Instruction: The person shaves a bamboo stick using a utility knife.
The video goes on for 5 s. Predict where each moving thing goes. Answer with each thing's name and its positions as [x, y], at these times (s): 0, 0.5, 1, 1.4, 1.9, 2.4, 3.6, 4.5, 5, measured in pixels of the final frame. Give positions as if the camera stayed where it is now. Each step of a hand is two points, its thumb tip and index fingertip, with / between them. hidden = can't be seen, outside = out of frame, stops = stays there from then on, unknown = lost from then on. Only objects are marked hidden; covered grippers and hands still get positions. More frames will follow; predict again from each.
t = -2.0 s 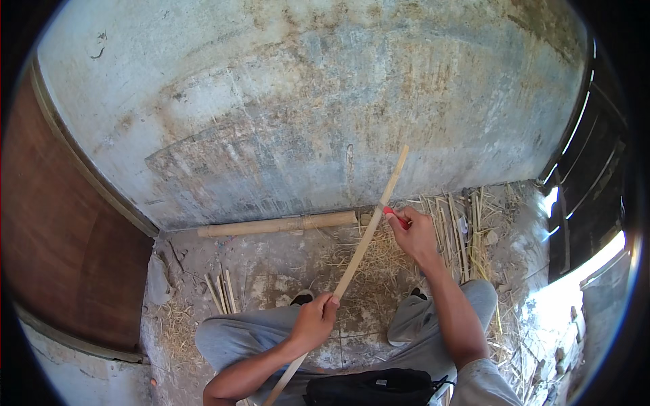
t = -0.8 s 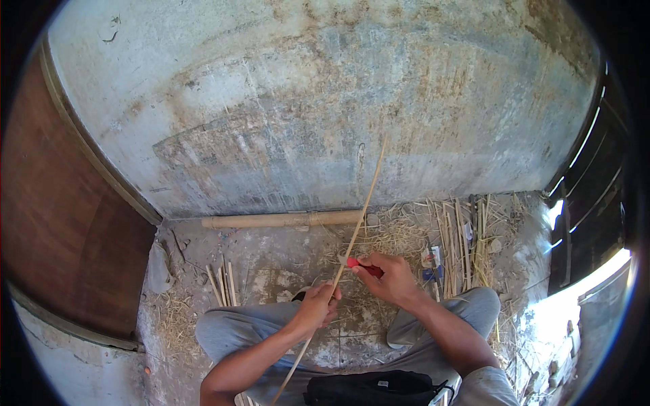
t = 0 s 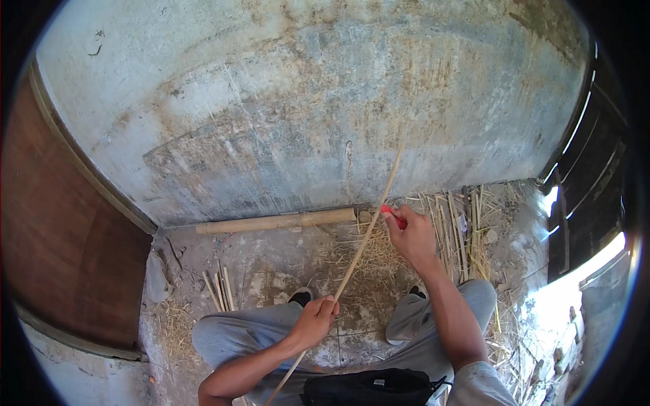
long thin bamboo strip: [346, 278] [359, 288] [340, 277] [332, 273] [333, 276] [332, 276] [353, 282] [329, 274] [331, 273]
red utility knife: [393, 214] [420, 203] [368, 236] [354, 261] [357, 257] [359, 252] [404, 207] [349, 264] [352, 265]
left hand: [332, 296]/[336, 313] [338, 307]/[343, 325] [329, 291]/[337, 307] [324, 284]/[333, 299] [326, 286]/[331, 300] [326, 286]/[330, 301] [338, 301]/[340, 318] [321, 281]/[331, 296] [323, 282]/[332, 297]
right hand: [388, 218]/[396, 218] [414, 206]/[422, 209] [370, 235]/[375, 234] [352, 265]/[356, 258] [355, 262]/[359, 257] [356, 256]/[363, 251] [401, 209]/[408, 211] [346, 270]/[351, 266] [348, 271]/[354, 266]

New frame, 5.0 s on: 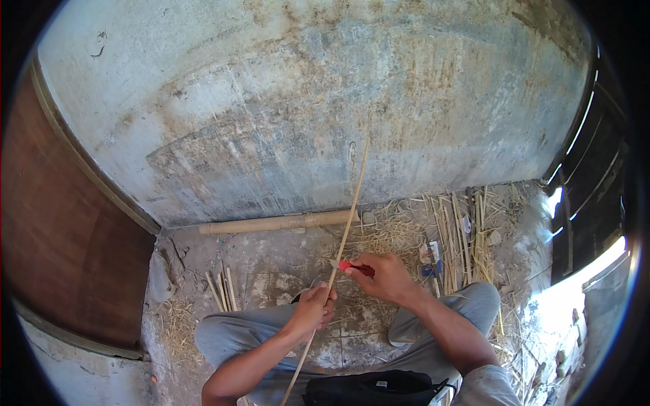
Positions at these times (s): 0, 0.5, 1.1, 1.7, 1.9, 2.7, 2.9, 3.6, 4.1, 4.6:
long thin bamboo strip: [333, 275] [333, 275] [342, 278] [347, 277] [350, 279] [331, 276] [331, 276] [339, 278] [343, 278] [347, 278]
red utility knife: [353, 267] [353, 267] [369, 243] [381, 230] [388, 222] [352, 263] [352, 263] [365, 248] [372, 239] [381, 228]
left hand: [324, 284]/[333, 298] [325, 284]/[333, 299] [332, 294]/[337, 311] [335, 296]/[340, 312] [337, 297]/[342, 313] [323, 285]/[333, 300] [324, 286]/[333, 300] [328, 292]/[335, 308] [332, 294]/[338, 311] [335, 297]/[338, 313]
right hand: [350, 273]/[356, 268] [349, 272]/[355, 267] [367, 247]/[373, 246] [377, 233]/[383, 231] [386, 225]/[393, 225] [350, 269]/[356, 264] [351, 268]/[356, 262] [361, 251]/[368, 249] [369, 242]/[376, 241] [378, 231]/[385, 231]

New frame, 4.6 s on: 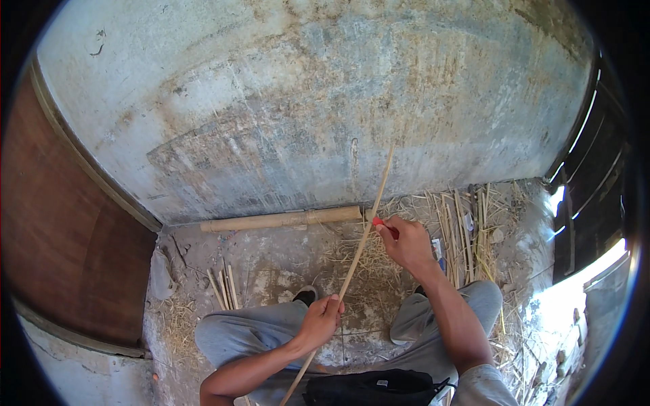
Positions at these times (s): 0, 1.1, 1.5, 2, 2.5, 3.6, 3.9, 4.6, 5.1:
long thin bamboo strip: [349, 276] [366, 283] [357, 279] [336, 274] [342, 275] [363, 279] [356, 277] [336, 266] [337, 268]
red utility knife: [384, 225] [429, 195] [401, 210] [357, 265] [371, 251] [427, 196] [403, 209] [364, 259] [363, 259]
left hand: [337, 296]/[341, 311] [344, 305]/[345, 323] [339, 296]/[343, 314] [328, 281]/[336, 299] [332, 289]/[338, 306] [342, 299]/[344, 317] [340, 295]/[345, 312] [326, 281]/[335, 296] [327, 282]/[336, 297]
right hand: [382, 229]/[388, 229] [426, 197]/[433, 202] [400, 215]/[402, 211] [356, 270]/[361, 266] [368, 253]/[375, 250] [421, 201]/[425, 203] [402, 211]/[403, 209] [361, 263]/[365, 255] [361, 264]/[365, 258]

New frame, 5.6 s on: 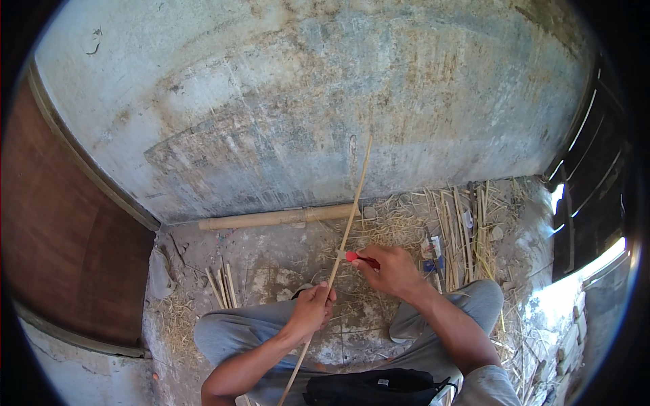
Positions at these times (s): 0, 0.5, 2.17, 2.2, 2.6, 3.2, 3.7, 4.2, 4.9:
long thin bamboo strip: [334, 271] [335, 269] [347, 278] [347, 278] [338, 272] [341, 273] [343, 272] [337, 268] [333, 271]
red utility knife: [360, 259] [360, 258] [394, 218] [395, 216] [398, 217] [395, 219] [395, 215] [374, 231] [354, 262]
left hand: [325, 283]/[332, 299] [325, 282]/[332, 298] [335, 291]/[338, 310] [335, 291]/[339, 311] [327, 284]/[336, 300] [341, 300]/[342, 288] [339, 303]/[340, 292] [328, 285]/[335, 286] [325, 284]/[337, 287]
right hand: [358, 263]/[363, 258] [359, 262]/[365, 259] [392, 220]/[400, 220] [392, 219]/[401, 219] [396, 220]/[404, 219] [392, 222]/[402, 221] [393, 218]/[398, 218] [374, 235]/[378, 232] [352, 268]/[353, 260]

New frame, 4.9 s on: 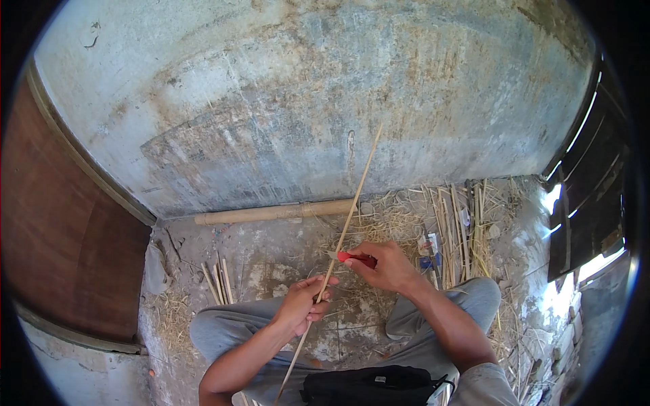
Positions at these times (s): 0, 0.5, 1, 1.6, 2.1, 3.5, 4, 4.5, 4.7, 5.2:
long thin bamboo strip: [331, 267] [337, 264] [344, 266] [355, 269] [332, 262] [337, 264] [321, 274] [311, 303] [312, 303] [307, 279]
red utility knife: [352, 258] [368, 234] [387, 215] [433, 185] [355, 248] [369, 226] [356, 232] [363, 224] [367, 216] [359, 226]
left hand: [323, 280]/[334, 283] [324, 283]/[335, 289] [326, 288]/[336, 296] [329, 295]/[340, 303] [327, 280]/[334, 279] [325, 298]/[329, 304] [302, 326]/[307, 331] [286, 358]/[295, 360] [288, 360]/[295, 362] [289, 338]/[299, 338]
right hand: [350, 264]/[351, 256] [365, 237]/[371, 234] [383, 218]/[388, 217] [428, 189]/[430, 192] [354, 252]/[358, 247] [363, 229]/[370, 226] [354, 236]/[359, 232] [360, 227]/[366, 226] [363, 221]/[371, 219] [358, 227]/[362, 226]

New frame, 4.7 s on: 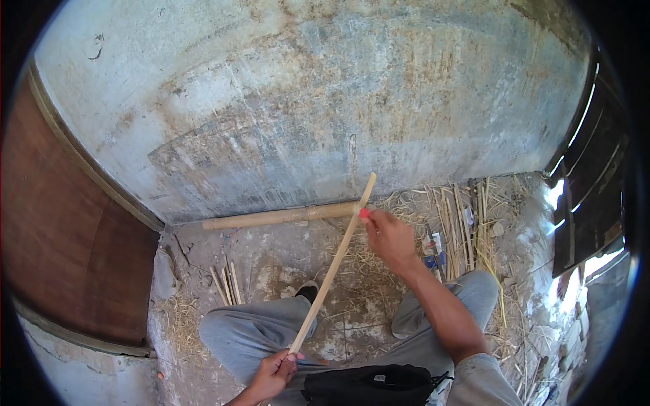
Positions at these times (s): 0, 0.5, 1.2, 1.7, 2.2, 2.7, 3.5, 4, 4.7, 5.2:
long thin bamboo strip: [318, 301] [313, 278] [322, 261] [323, 264] [322, 267] [334, 277] [324, 268] [329, 275] [314, 287] [320, 270]
red utility knife: [369, 216] [361, 226] [343, 251] [342, 259] [341, 258] [364, 231] [347, 252] [363, 227] [346, 248] [339, 266]
left hand: [294, 357]/[302, 359] [295, 335]/[305, 336] [319, 271]/[327, 284] [320, 278]/[325, 292] [321, 281]/[324, 296] [328, 298]/[329, 314] [317, 297]/[319, 312] [316, 313]/[315, 327] [295, 336]/[297, 350] [309, 304]/[310, 320]
right hand: [365, 221]/[373, 219] [360, 227]/[364, 226] [340, 257]/[349, 251] [337, 263]/[345, 259] [336, 264]/[346, 259] [357, 236]/[362, 232] [342, 255]/[350, 255] [358, 229]/[365, 229] [343, 248]/[347, 245] [334, 273]/[342, 267]

